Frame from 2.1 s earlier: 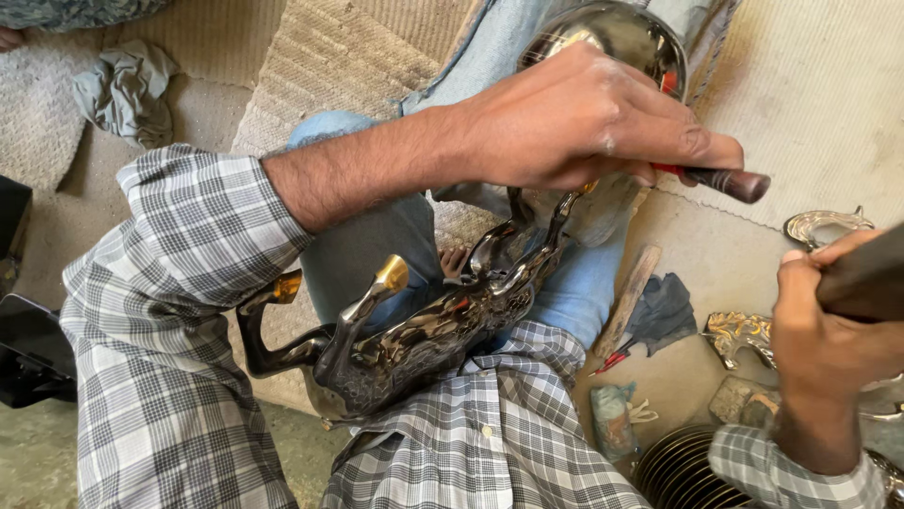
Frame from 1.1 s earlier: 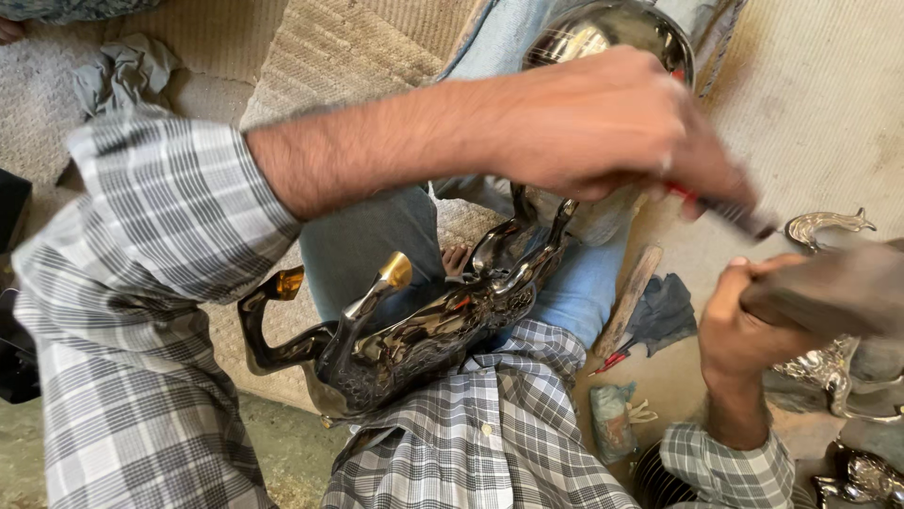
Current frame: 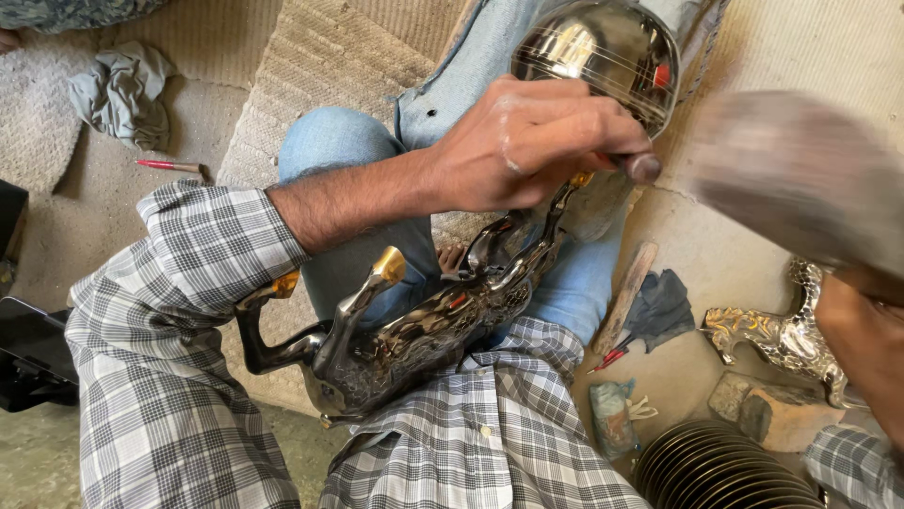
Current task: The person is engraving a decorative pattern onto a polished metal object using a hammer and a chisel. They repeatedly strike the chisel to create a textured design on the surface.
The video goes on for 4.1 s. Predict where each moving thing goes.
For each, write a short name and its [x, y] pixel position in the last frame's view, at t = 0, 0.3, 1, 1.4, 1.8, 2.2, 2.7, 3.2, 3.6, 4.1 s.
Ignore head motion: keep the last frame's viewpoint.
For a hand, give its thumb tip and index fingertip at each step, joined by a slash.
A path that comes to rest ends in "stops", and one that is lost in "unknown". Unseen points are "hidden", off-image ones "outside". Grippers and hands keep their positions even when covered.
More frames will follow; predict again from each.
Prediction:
red-banded metal chisel: [626, 163] [596, 143] [638, 172] [639, 146] [654, 59] [695, 147] [683, 174] [679, 202] [674, 214] [676, 196]
dark wooden mallet stick: [826, 198] [756, 198] [825, 229] [764, 241] [730, 299] [692, 254] [737, 288] [748, 280] [695, 266] [727, 290]
left hand: [589, 146]/[635, 136] [600, 157]/[613, 128] [604, 164]/[630, 148] [619, 140]/[664, 133] [613, 102]/[638, 56] [661, 132]/[744, 126] [649, 160]/[716, 161] [639, 166]/[710, 186] [641, 186]/[709, 204] [641, 183]/[712, 190]
right hand: [832, 273]/[843, 276] [827, 288]/[849, 285] [827, 286]/[876, 265] [795, 302]/[865, 283] [633, 274]/[681, 278] [600, 282]/[665, 264] [647, 294]/[744, 299] [661, 284]/[775, 308] [650, 283]/[726, 303] [647, 286]/[747, 304]

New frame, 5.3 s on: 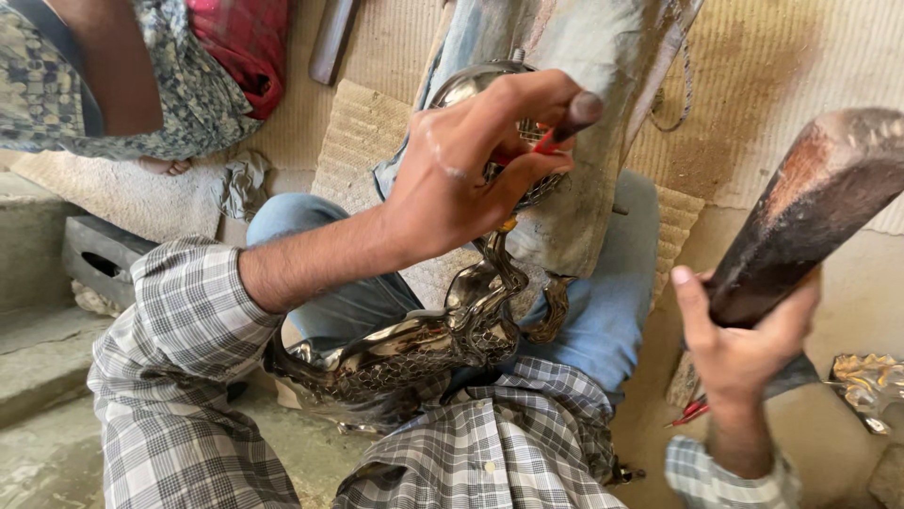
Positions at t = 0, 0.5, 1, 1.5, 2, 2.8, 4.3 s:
red-banded metal chisel: [562, 130] [560, 153] [595, 154] [621, 175] [618, 178] [622, 174] [609, 176]
dark wooden mallet stick: [791, 226] [885, 225] [753, 197] [823, 208] [816, 242] [786, 272] [797, 212]
left hand: [562, 158]/[555, 89] [562, 170]/[566, 124] [567, 174]/[618, 124] [585, 174]/[668, 140] [566, 180]/[653, 140] [575, 198]/[676, 141] [525, 174]/[639, 143]
right hand: [689, 276]/[781, 245] [770, 278]/[791, 271] [784, 278]/[830, 228] [720, 266]/[797, 227] [733, 260]/[815, 225] [719, 282]/[825, 255] [794, 274]/[801, 288]

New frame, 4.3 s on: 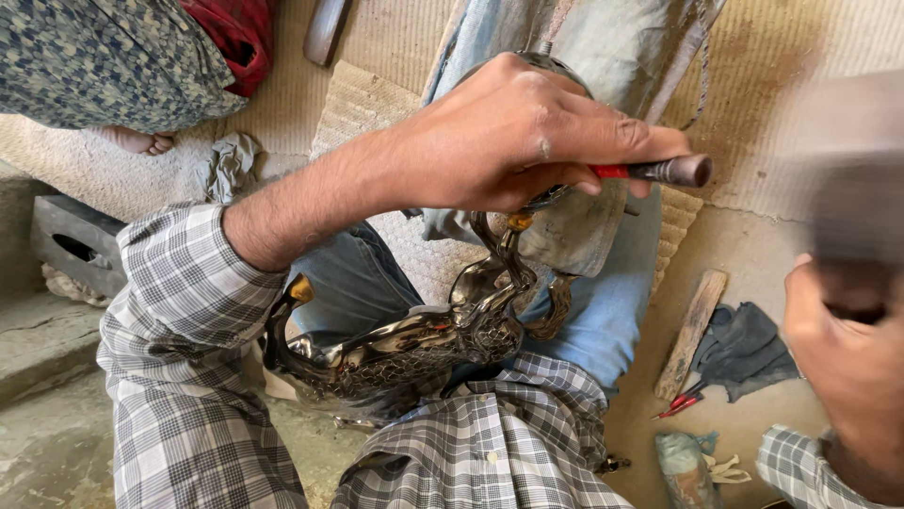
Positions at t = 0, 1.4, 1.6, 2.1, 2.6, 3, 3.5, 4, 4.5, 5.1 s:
red-banded metal chisel: [638, 171] [642, 168] [617, 131] [222, 261] [254, 333] [242, 389] outside [313, 448] [468, 228] [532, 136]
dark wooden mallet stick: [856, 219] [868, 303] [833, 207] [663, 280] [616, 340] [616, 340] [616, 340] [616, 340] [616, 340] [639, 328]
polished metal horse statue on a ball: [477, 320] [477, 320] [477, 320] [477, 320] [489, 314] [478, 320] [488, 333] [494, 330] [487, 337] [487, 337]
left hand: [545, 166]/[676, 137] [578, 165]/[682, 142] [575, 136]/[638, 95] [242, 258]/[241, 245] [279, 326]/[281, 321] [256, 380]/[288, 393] [368, 500]/[374, 487] [331, 470]/[342, 438] [456, 237]/[469, 218] [536, 175]/[543, 119]
right hand: [809, 272]/[816, 287] [821, 281]/[891, 246] [805, 286]/outside [657, 316]/[697, 284] [595, 344]/[598, 334] [505, 342]/[525, 290] [538, 307]/[525, 259] [531, 310]/[522, 258] [684, 311]/[683, 297] [668, 316]/[682, 293]

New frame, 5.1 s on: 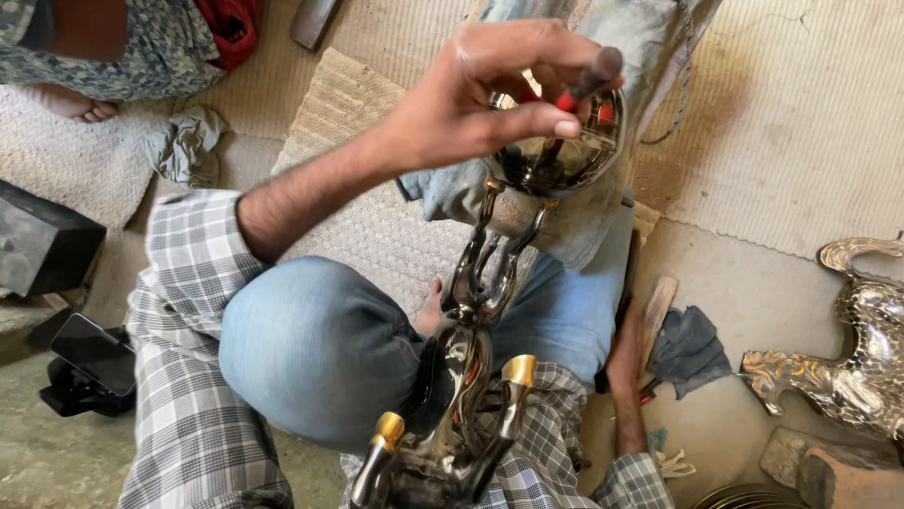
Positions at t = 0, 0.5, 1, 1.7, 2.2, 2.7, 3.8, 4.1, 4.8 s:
red-banded metal chisel: [579, 91] [628, 149] [645, 169] [588, 146] [577, 123] [641, 169] [627, 176] [612, 171] [519, 150]
dark wooden mallet stick: [623, 304] [741, 283] [753, 306] [774, 164] [808, 100] [742, 190] [803, 246] [776, 191] [676, 159]
left hand: [571, 134]/[600, 70] [603, 165]/[650, 118] [620, 175]/[688, 138] [583, 163]/[605, 113] [575, 149]/[577, 97] [607, 163]/[677, 129] [579, 160]/[653, 141] [571, 159]/[635, 137] [555, 167]/[551, 124]
right hand: [616, 310]/[627, 290] [684, 334]/[749, 277] [747, 311]/[841, 297] [830, 267]/[824, 238] [833, 231]/[829, 199] [797, 280]/[824, 258] [797, 279]/[850, 246] [808, 271]/[835, 245] [821, 223]/[836, 193]

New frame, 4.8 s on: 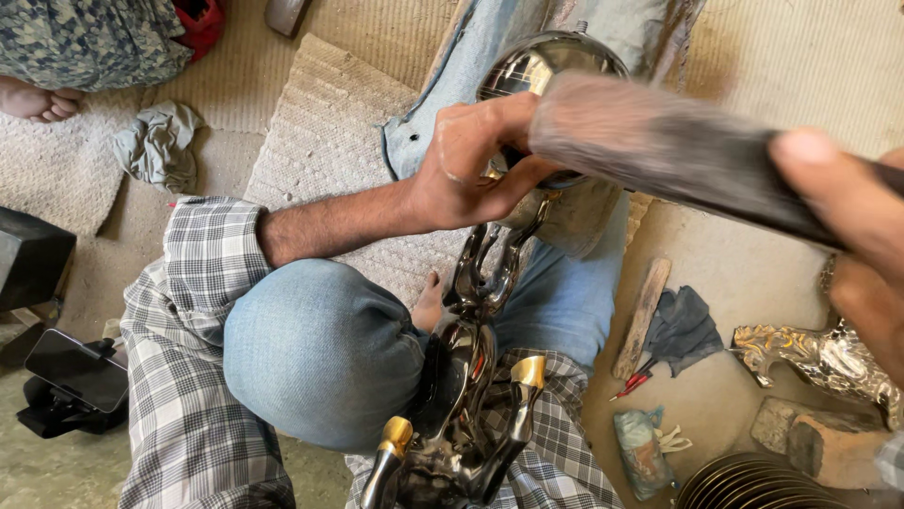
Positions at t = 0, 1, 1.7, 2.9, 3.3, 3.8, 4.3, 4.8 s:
red-banded metal chisel: [523, 146] hidden [594, 148] [651, 201] [630, 231] [679, 210] [667, 207] [669, 191]
dark wooden mallet stick: [713, 158] [720, 167] [799, 149] [813, 312] [750, 299] [749, 290] [801, 327] [788, 234]
left hand: [559, 163]/[558, 118] [562, 162]/[558, 120] [592, 166]/[608, 128] [600, 200]/[684, 180] [601, 224]/[662, 234] [636, 203]/[696, 200] [621, 221]/[726, 210] [610, 191]/[705, 176]
right hand: [818, 211]/[834, 181] [821, 189]/[837, 158] [815, 225]/[835, 201] [740, 273]/[825, 269] [683, 268]/[739, 262] [677, 271]/[749, 263] [726, 281]/[867, 312] [764, 240]/[845, 237]

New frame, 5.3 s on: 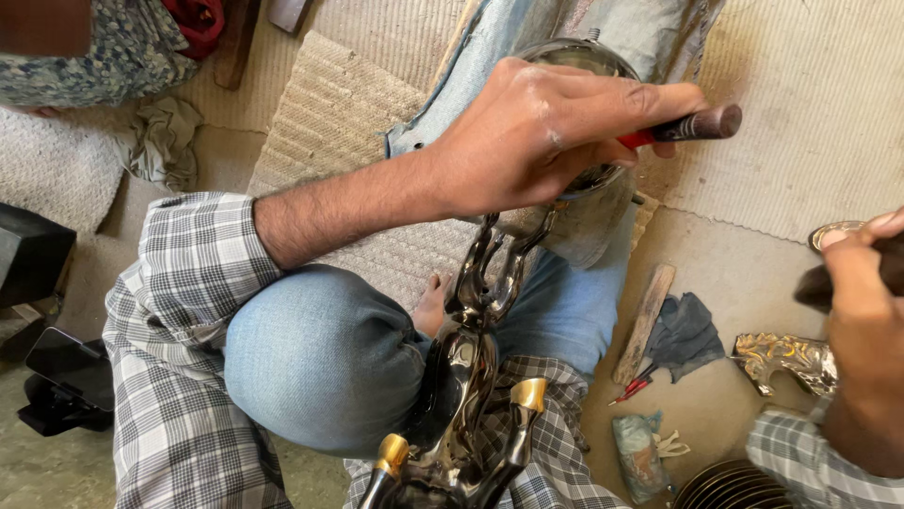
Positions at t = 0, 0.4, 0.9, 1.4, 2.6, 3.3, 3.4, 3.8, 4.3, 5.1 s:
red-banded metal chisel: [670, 131] [618, 119] [567, 115] [558, 112] [645, 111] [694, 165] [703, 172] [687, 134] [639, 130] [687, 177]
dark wooden mallet stick: [876, 271] [796, 100] [814, 63] [758, 74] [836, 87] [830, 186] [875, 272] [832, 184] [888, 263] [871, 291]
left hand: [617, 153]/[689, 90] [609, 140]/[639, 69] [577, 144]/[569, 98] [576, 138]/[549, 103] [629, 152]/[654, 86] [608, 159]/[734, 129] [616, 161]/[742, 135] [643, 161]/[733, 114] [632, 164]/[640, 111] [608, 154]/[723, 144]
right hand: [841, 251]/[858, 257] [849, 206]/[869, 204] [851, 217]/[880, 204] [841, 222]/[881, 202] [819, 226]/[882, 187] [808, 247]/[895, 207] [804, 248]/[893, 211] [773, 248]/[887, 205] [837, 257]/[854, 224] [833, 278]/[855, 272]

